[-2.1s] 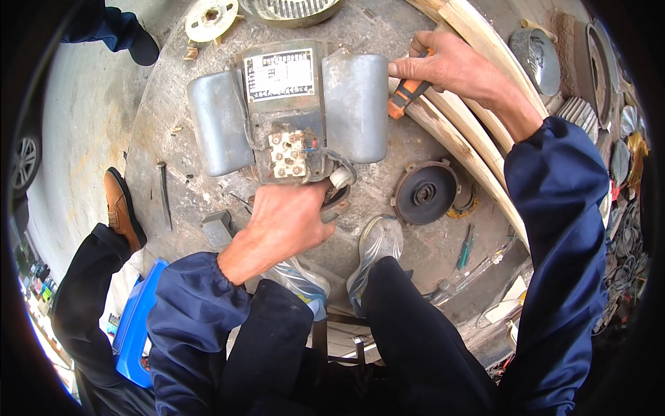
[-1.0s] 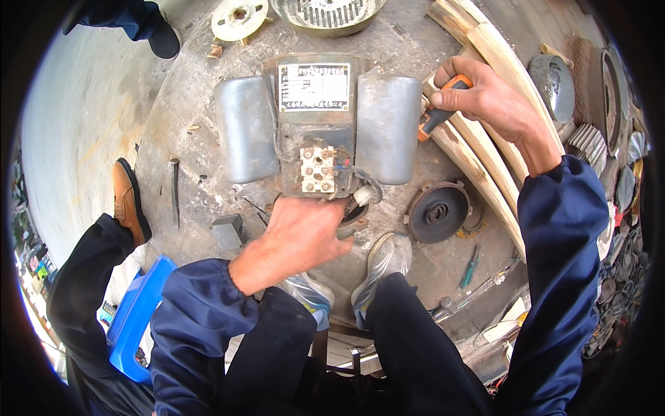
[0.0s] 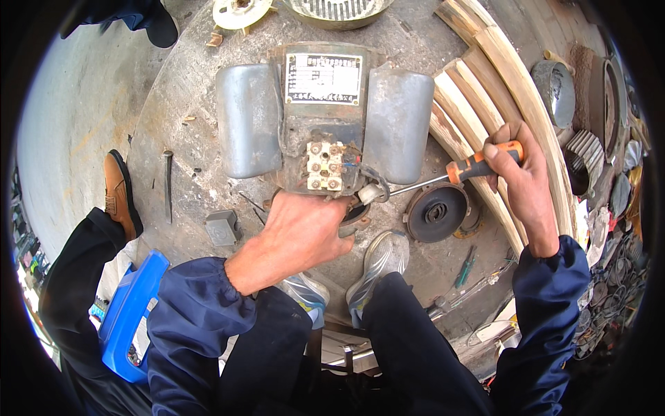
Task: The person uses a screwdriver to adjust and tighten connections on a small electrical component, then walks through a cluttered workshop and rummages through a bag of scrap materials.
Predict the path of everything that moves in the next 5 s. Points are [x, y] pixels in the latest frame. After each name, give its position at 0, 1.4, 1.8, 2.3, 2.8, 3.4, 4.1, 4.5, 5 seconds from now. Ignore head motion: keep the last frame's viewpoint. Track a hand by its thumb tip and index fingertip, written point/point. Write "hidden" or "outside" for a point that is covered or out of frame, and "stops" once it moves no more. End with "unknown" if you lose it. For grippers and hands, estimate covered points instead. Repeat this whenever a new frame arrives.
orange and black screwdriver: [461, 171] [460, 186] [460, 188] [458, 183] [461, 151] [456, 138] [461, 121] [466, 117] [469, 116]
motor end cover with rotor shaft and switch: [352, 215] [352, 213] [351, 214] [349, 214] [317, 211] [317, 211] [326, 214] stops
left hand: [347, 231]/[337, 210] [342, 235]/[339, 207] [341, 233]/[345, 203] [344, 237]/[338, 207] [394, 310]/[401, 296] [366, 238]/[385, 219] [352, 202]/[366, 190] [353, 190]/[364, 174] [352, 193]/[360, 177]
right hand: [489, 146]/[497, 147] [489, 165]/[505, 164] [488, 173]/[504, 171] [487, 167]/[499, 163] [485, 125]/[488, 123] [479, 110]/[482, 107] [464, 91]/[469, 89] stops

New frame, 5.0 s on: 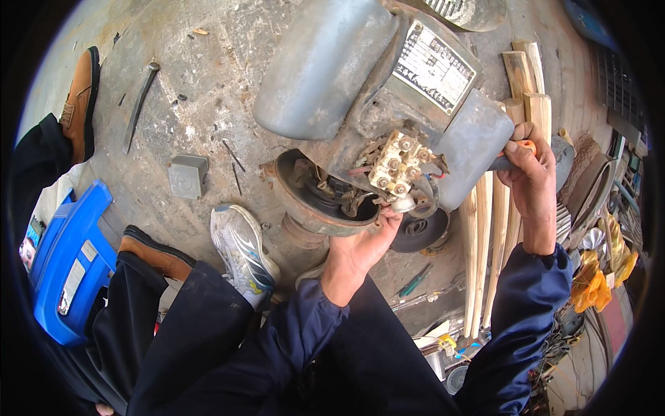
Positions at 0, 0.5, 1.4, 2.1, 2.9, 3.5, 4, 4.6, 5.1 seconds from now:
orange and black screwdriver: [501, 162] [504, 160] [461, 233] [377, 218] [375, 230] [379, 228] [516, 272] [453, 206] [554, 240]
motor end cover with rotor shaft and switch: [323, 197] [324, 196] [323, 185] [322, 175] [314, 192] [313, 198] stops
left hand: [350, 183]/[365, 168] [349, 181]/[368, 167] [301, 229]/[334, 224] [312, 214]/[329, 179] [307, 226]/[305, 186] [269, 197]/[297, 177] [323, 186]/[358, 176] [336, 175]/[350, 161] [334, 178]/[342, 190]
right hand: [510, 142]/[513, 140] [509, 138]/[512, 137] [481, 191]/[479, 182] [363, 156]/[361, 149] [350, 166]/[359, 148] [360, 171]/[366, 147] [603, 239]/[595, 220] [599, 159]/[561, 101] [628, 229]/[624, 228]

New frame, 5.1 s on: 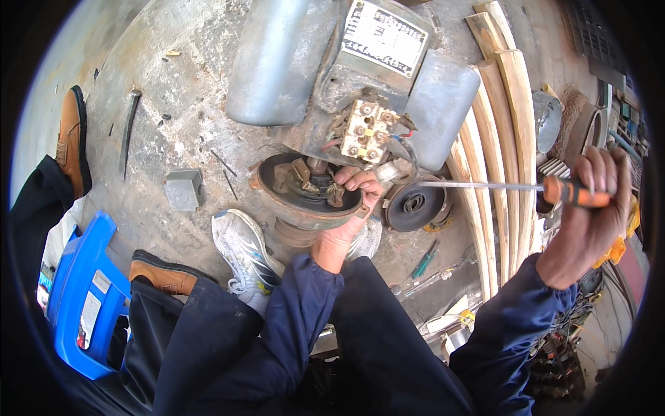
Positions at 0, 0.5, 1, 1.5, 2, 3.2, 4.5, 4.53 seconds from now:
orange and black screwdriver: [551, 189] [470, 123] [478, 111] [487, 98] [353, 180] [350, 183] [477, 103] [478, 101]
left hand: [322, 168]/[331, 178] [323, 168]/[331, 178] [324, 166]/[331, 178] [320, 168]/[334, 168] [322, 164]/[330, 152] [320, 165]/[332, 157] [321, 167]/[332, 175] [322, 167]/[331, 176]
right hand: [625, 164]/[621, 163] [501, 70]/[497, 78] [487, 62]/[481, 66] [485, 71]/[468, 66] [463, 74]/[454, 77] [460, 84]/[450, 74] [470, 88]/[455, 81] [473, 88]/[456, 80]

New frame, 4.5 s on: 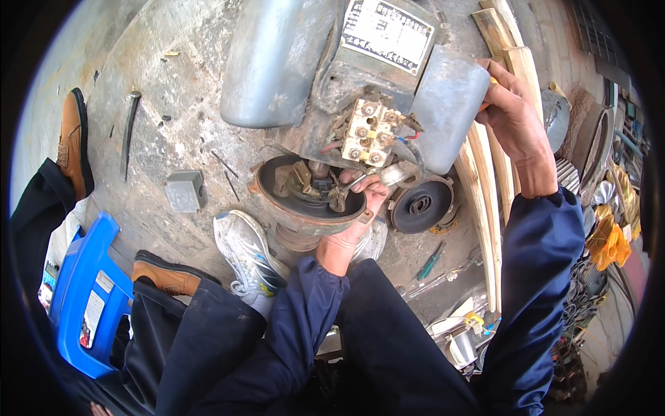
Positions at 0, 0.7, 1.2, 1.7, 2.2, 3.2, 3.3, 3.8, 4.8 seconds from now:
orange and black screwdriver: [486, 100] [446, 241] [387, 248] hidden hidden hidden hidden hidden hidden
motor end cover with rotor shaft and switch: [310, 196] [318, 194] [318, 194] [318, 194] [313, 193] [283, 182] [273, 181] [281, 178] [280, 171]
left hand: [325, 168]/[335, 177] [352, 216]/[377, 223] [416, 288]/[408, 270] [306, 226]/[306, 192] [318, 224]/[303, 200] [353, 213]/[359, 200] [357, 212]/[358, 197] [362, 192]/[352, 188] [358, 177]/[346, 175]
right hand: [481, 86]/[463, 78] [483, 259]/[478, 254] [405, 268]/[402, 264] [368, 171]/[364, 162] [327, 167]/[332, 166] [390, 183]/[397, 181] [393, 182]/[400, 179] [377, 180]/[376, 172] [363, 161]/[365, 169]

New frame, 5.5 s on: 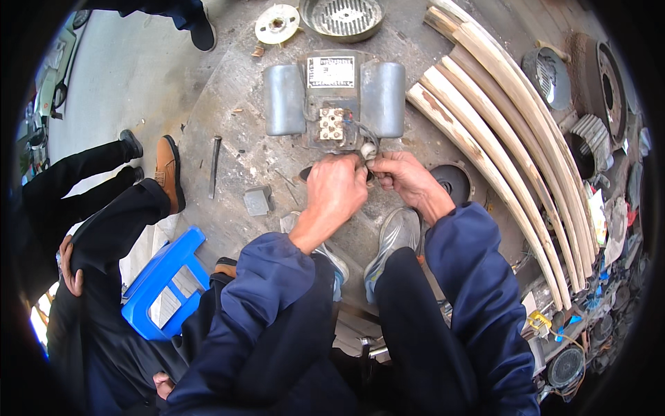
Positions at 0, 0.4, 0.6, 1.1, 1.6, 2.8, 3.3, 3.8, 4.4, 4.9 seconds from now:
motor end cover with rotor shaft and switch: [310, 174] [365, 181] [358, 185] [350, 177] [344, 175] [334, 175] [340, 173] [354, 191] [338, 185] [334, 182]
left hand: [363, 170]/[356, 168] [359, 170]/[354, 166] [344, 183]/[346, 173] [339, 205]/[348, 183] [338, 212]/[361, 183] [338, 211]/[361, 185] [345, 211]/[359, 185] [342, 209]/[359, 179] [312, 212]/[322, 184] [311, 207]/[316, 181]
right hand: [370, 162]/[372, 170] [367, 167]/[367, 173] [361, 172]/[365, 175] [359, 180]/[357, 164] [356, 181]/[353, 169] [351, 178]/[353, 177] [359, 179]/[351, 176] [360, 185]/[359, 177] [357, 189]/[356, 173] [358, 186]/[356, 165]

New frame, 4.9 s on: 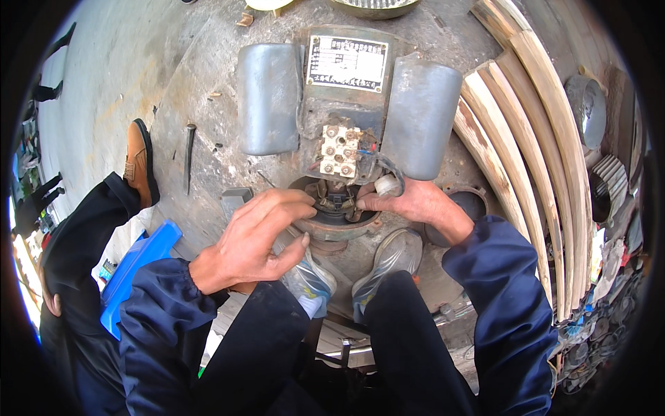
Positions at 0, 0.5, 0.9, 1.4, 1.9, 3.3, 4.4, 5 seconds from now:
motor end cover with rotor shaft and switch: [334, 210] [335, 211] [335, 210] [341, 213] [351, 204] [343, 209] stops
left hand: [301, 238]/[310, 210] [302, 239]/[311, 212] [303, 238]/[313, 211] [315, 236]/[322, 210] [322, 234]/[321, 208] [315, 241]/[315, 217] [318, 240]/[320, 216] [320, 237]/[323, 216]
right hand: [361, 207]/[359, 176] [362, 203]/[364, 183] [364, 203]/[366, 187] [368, 200]/[367, 188] [371, 192]/[378, 185] [373, 201]/[378, 201] [368, 203]/[370, 200] [367, 202]/[372, 199]

